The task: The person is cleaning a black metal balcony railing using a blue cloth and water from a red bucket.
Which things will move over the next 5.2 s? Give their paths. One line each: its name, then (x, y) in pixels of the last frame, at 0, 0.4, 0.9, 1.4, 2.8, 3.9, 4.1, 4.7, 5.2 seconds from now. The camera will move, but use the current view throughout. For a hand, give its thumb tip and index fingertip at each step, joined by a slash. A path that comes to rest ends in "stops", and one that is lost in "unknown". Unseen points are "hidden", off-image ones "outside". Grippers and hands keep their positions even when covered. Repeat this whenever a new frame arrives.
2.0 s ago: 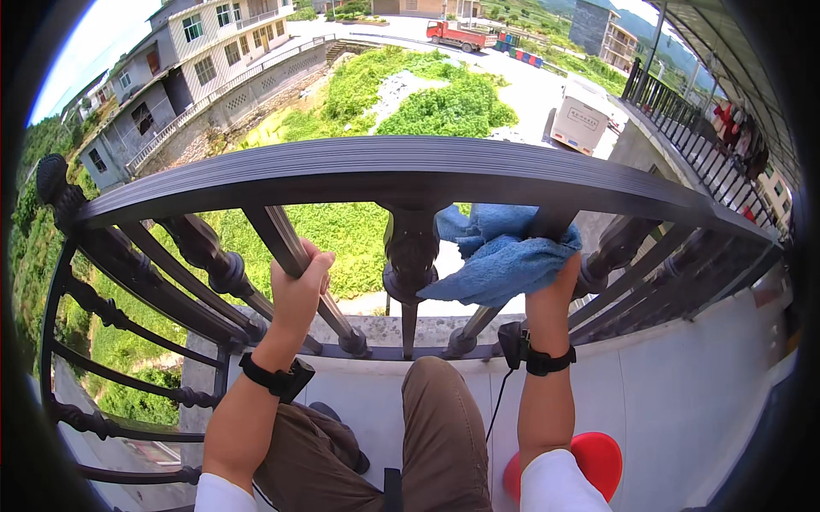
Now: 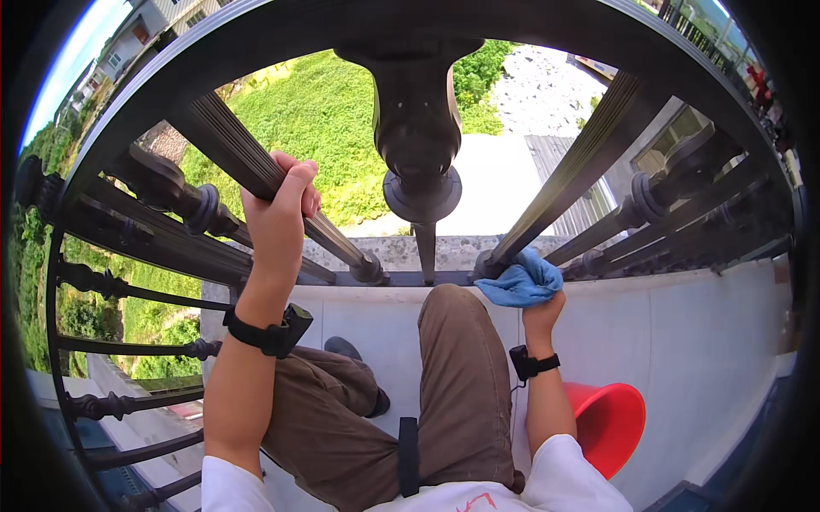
blue cloth: (521, 280) (483, 266) (494, 272) (497, 284) (484, 270) (490, 275) (517, 296) (497, 276) (489, 269)
right hand: (522, 270)/(529, 250) (486, 263)/(483, 251) (496, 256)/(491, 240) (502, 266)/(506, 251) (490, 263)/(496, 240) (499, 269)/(499, 250) (519, 288)/(524, 271) (501, 264)/(493, 244) (495, 266)/(502, 245)

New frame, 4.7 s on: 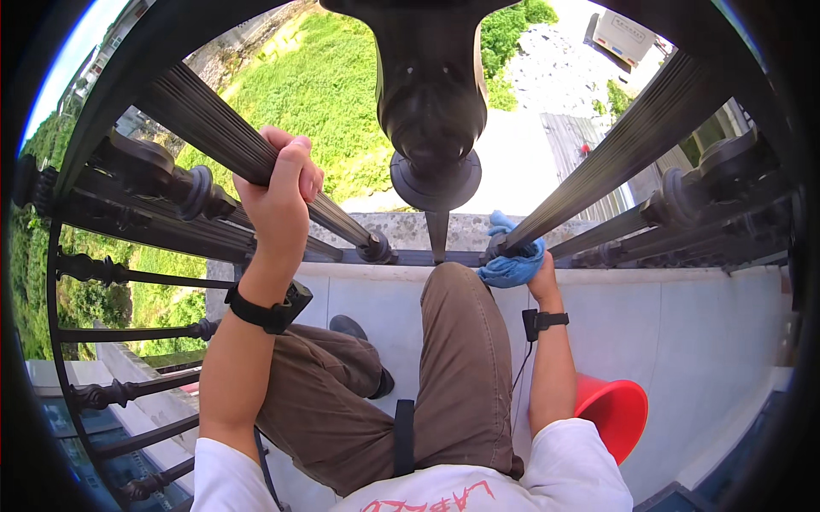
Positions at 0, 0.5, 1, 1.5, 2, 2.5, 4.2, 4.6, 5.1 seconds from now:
blue cloth: (511, 261) (502, 253) (505, 264) (508, 272) (503, 260) (516, 264) (485, 261) (489, 259) (493, 260)
right hand: (515, 250)/(508, 228) (509, 251)/(517, 229) (507, 254)/(512, 235) (507, 267)/(516, 246) (501, 254)/(513, 229) (528, 248)/(512, 229) (490, 247)/(511, 235) (492, 250)/(512, 239) (494, 255)/(491, 230)

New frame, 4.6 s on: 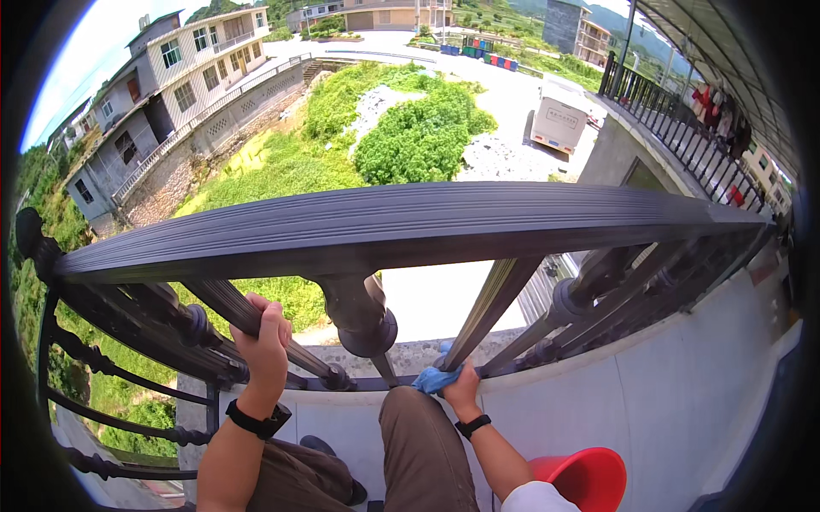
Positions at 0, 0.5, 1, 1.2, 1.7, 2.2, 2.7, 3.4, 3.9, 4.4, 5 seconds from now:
blue cloth: (436, 378) (438, 378) (440, 375) (431, 377) (443, 381) (435, 380) (429, 375) (438, 384) (426, 384) (418, 369) (425, 389)
right hand: (437, 369)/(454, 357) (439, 374)/(433, 353) (431, 371)/(438, 357) (431, 370)/(448, 358) (438, 379)/(432, 366) (431, 373)/(443, 359) (434, 366)/(447, 357) (439, 369)/(435, 356) (436, 373)/(441, 366) stops

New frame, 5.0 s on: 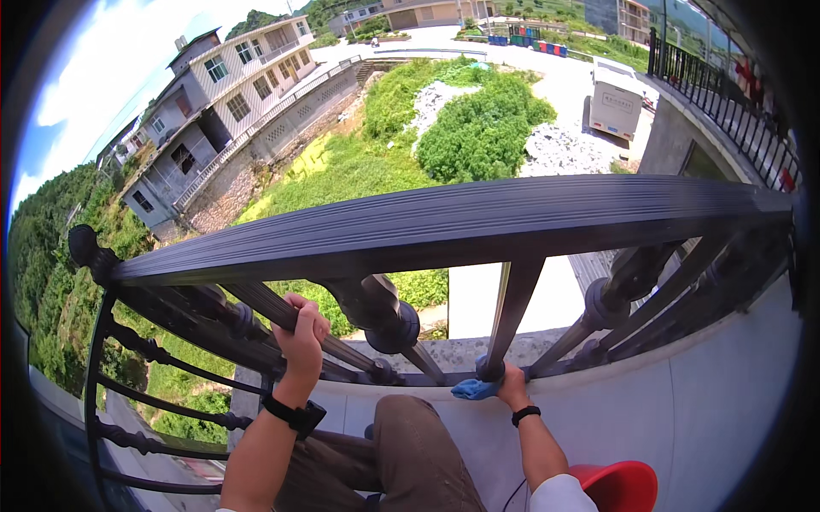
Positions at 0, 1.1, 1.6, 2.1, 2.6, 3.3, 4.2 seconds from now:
blue cloth: (474, 388) (480, 386) (477, 418) (468, 376) (472, 384) (489, 382) (690, 467)
left hand: (309, 304)/(306, 312) (303, 302)/(298, 313) (299, 299)/(293, 307) (298, 296)/(289, 307) (297, 296)/(293, 315) (300, 303)/(289, 311) (315, 304)/(308, 314)
right hand: (488, 377)/(496, 363) (478, 378)/(497, 363) (483, 415)/(492, 408) (481, 373)/(498, 359) (481, 377)/(500, 364) (495, 378)/(492, 369) (714, 471)/(712, 444)

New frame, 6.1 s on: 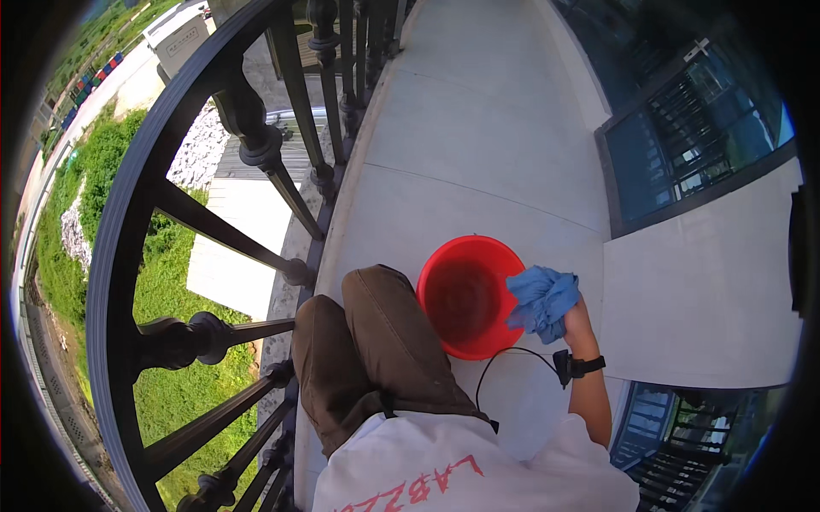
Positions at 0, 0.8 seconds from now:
blue cloth: (542, 301) (459, 288)
left hand: (212, 481)/(214, 478) (299, 476)/(299, 477)
right hand: (557, 285)/(540, 278) (513, 326)/(534, 301)

